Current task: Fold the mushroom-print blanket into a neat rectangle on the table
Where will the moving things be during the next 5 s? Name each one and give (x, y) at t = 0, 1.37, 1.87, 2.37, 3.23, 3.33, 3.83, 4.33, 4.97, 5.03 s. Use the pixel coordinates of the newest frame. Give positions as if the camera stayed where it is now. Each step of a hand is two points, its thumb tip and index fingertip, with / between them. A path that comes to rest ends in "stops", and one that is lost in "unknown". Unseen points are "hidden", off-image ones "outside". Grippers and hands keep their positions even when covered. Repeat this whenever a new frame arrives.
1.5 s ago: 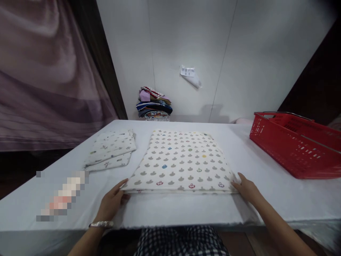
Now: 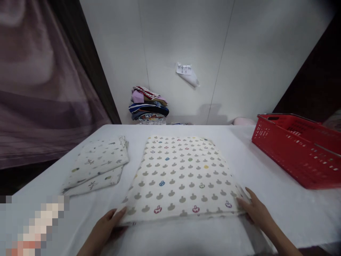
white mushroom-print blanket: (180, 174) (189, 122) (184, 188) (185, 122) (184, 166) (185, 170) (186, 174) (186, 176) (186, 174) (186, 173)
left hand: (128, 210)/(124, 212) (134, 110)/(132, 107) unknown
right hand: (240, 196)/(245, 189) (245, 109)/(248, 108) (277, 190)/(270, 187) (245, 90)/(246, 86) (242, 186)/(240, 188) (245, 190)/(242, 190) (246, 204)/(244, 202) (224, 216)/(217, 208) (213, 207)/(206, 202) (212, 209)/(206, 204)

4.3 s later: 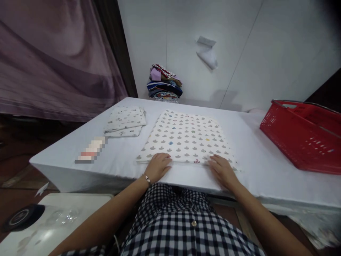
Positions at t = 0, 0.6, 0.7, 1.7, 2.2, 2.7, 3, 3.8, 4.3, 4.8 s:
left hand: (169, 166)/(171, 160) (174, 157)/(176, 158) (173, 159)/(175, 159) (189, 160)/(189, 164) (189, 161)/(190, 163) (190, 166)/(192, 164) (192, 162)/(193, 163) (193, 166)/(192, 167) (193, 167)/(191, 166) (155, 161)/(159, 158)
right hand: (213, 167)/(209, 162) (206, 161)/(201, 158) (205, 162)/(200, 160) (198, 159)/(196, 160) (198, 166)/(194, 160) (203, 164)/(197, 159) (205, 163)/(198, 159) (237, 172)/(228, 166) (201, 172)/(195, 164) (199, 172)/(193, 164)

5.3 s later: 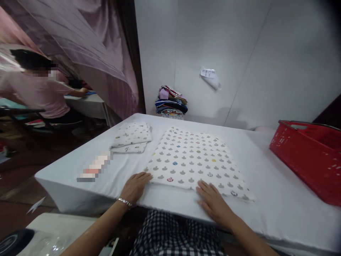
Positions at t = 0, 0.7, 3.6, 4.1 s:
left hand: (143, 183)/(153, 177) (190, 156)/(189, 151) (174, 126)/(171, 128) (175, 130)/(174, 126)
right hand: (200, 202)/(196, 188) (208, 170)/(204, 164) (221, 135)/(222, 139) (218, 136)/(221, 138)

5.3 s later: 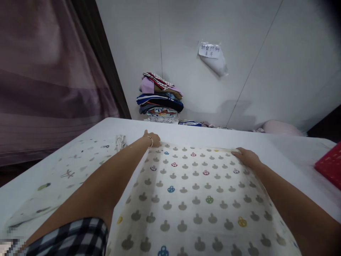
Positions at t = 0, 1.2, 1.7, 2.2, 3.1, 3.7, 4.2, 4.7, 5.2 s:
white mushroom-print blanket: (200, 198) (195, 194) (195, 195) (195, 194) (199, 198) (199, 198) (199, 198) (199, 198) (199, 207)
left hand: (158, 145)/(158, 145) (174, 145)/(173, 143) (186, 149)/(186, 147) (187, 150)/(188, 150) (201, 161)/(199, 152) (195, 158)/(193, 149) (168, 149)/(166, 144) (155, 149)/(151, 150) (143, 173)/(139, 180)
right hand: (233, 152)/(236, 150) (226, 149)/(226, 145) (220, 150)/(217, 148) (220, 149)/(219, 150) (216, 156)/(215, 148) (225, 157)/(226, 149) (227, 162)/(226, 154) (227, 162)/(227, 154) (228, 168)/(229, 160)

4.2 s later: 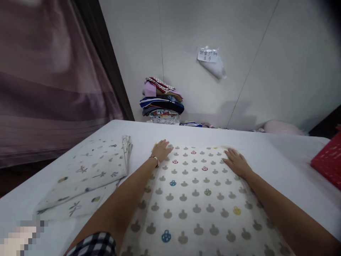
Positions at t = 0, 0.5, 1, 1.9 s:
left hand: (170, 148)/(167, 143) (158, 148)/(154, 149) (147, 169)/(143, 176) (161, 177)/(154, 166)
right hand: (225, 159)/(224, 152) (225, 160)/(225, 152) (226, 164)/(226, 157) (228, 198)/(227, 183)

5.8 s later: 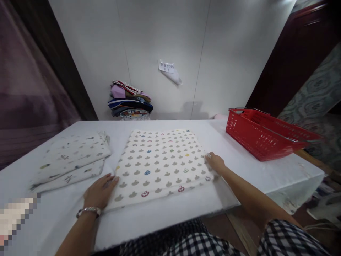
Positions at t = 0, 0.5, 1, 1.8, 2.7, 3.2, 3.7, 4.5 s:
left hand: (116, 178)/(115, 178) (117, 181)/(115, 180) (117, 196)/(112, 189) (136, 205)/(140, 196) (147, 199)/(155, 189) (121, 205)/(133, 190) (102, 211)/(111, 194) (96, 220)/(107, 200)
right hand: (206, 156)/(209, 155) (209, 160)/(212, 158) (216, 168)/(218, 164) (187, 194)/(183, 188) (181, 194)/(175, 188) (176, 209)/(169, 192) (180, 203)/(173, 188) (206, 181)/(204, 172)

